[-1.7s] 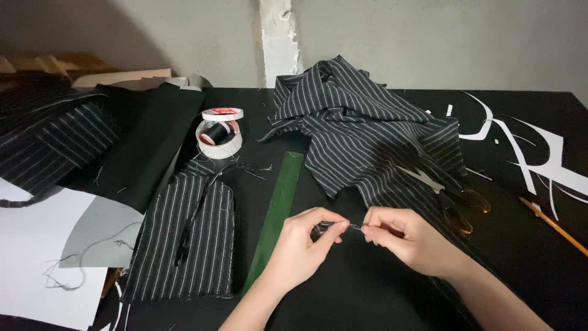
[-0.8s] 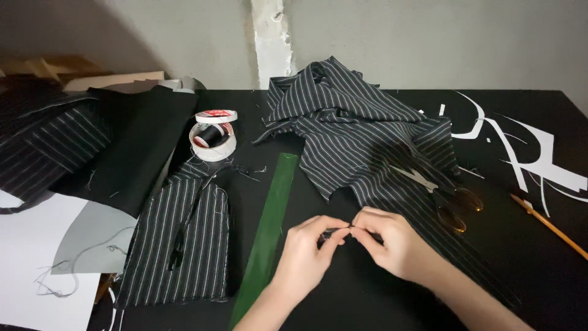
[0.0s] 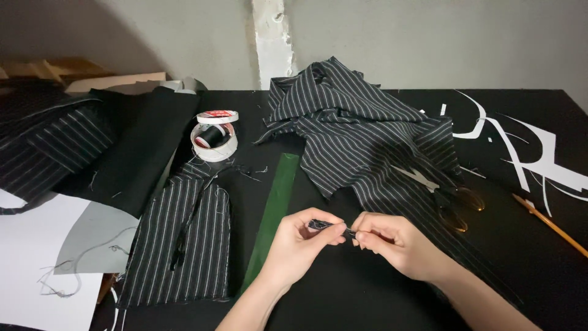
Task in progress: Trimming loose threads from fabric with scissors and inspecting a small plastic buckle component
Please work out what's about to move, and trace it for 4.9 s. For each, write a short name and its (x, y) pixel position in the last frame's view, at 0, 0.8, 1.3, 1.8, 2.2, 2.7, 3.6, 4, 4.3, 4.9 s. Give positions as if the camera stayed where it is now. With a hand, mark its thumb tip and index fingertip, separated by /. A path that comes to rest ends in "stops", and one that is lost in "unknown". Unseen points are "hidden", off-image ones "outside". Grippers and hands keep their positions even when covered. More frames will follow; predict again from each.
narrow dark striped fabric strip: (344, 232) (344, 244) (343, 247) (343, 239) (342, 240) (338, 229) (344, 240) (344, 245) (346, 251) (348, 252)
left hand: (344, 228)/(343, 224) (351, 241)/(351, 241) (347, 246)/(350, 247) (347, 232)/(346, 234) (348, 232)/(342, 230) (351, 237)/(335, 214) (357, 244)/(347, 230) (358, 249)/(350, 233) (359, 262)/(353, 243) (358, 254)/(358, 241)
right hand: (359, 237)/(359, 250) (350, 245)/(354, 258) (347, 251)/(346, 254) (350, 247)/(345, 249) (351, 242)/(350, 252) (351, 238)/(348, 235) (391, 119)/(386, 123) (472, 96)/(473, 98) (530, 106)/(528, 106) (530, 98)/(527, 104)

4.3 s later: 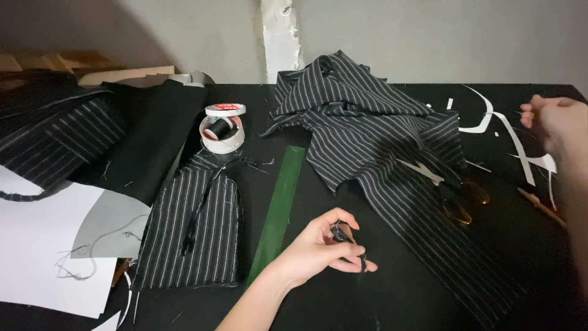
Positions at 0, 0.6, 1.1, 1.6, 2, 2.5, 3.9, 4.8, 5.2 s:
narrow dark striped fabric strip: (350, 240) (352, 241) (350, 242) (346, 235) (362, 241) (368, 241) (369, 242) (354, 245) (364, 242)
left hand: (362, 251)/(356, 232) (361, 243)/(362, 230) (360, 243)/(363, 227) (357, 242)/(356, 220) (351, 231)/(345, 204) (367, 250)/(367, 226) (369, 258)/(377, 236) (356, 234)/(341, 198) (365, 244)/(366, 236)
right hand: (537, 100)/(535, 100) (537, 91)/(534, 98) (563, 85)/(552, 88) (443, 170)/(447, 175) (366, 255)/(379, 263) (375, 249)/(382, 255) (392, 237)/(392, 241) (370, 260)/(377, 278) (373, 254)/(381, 274)

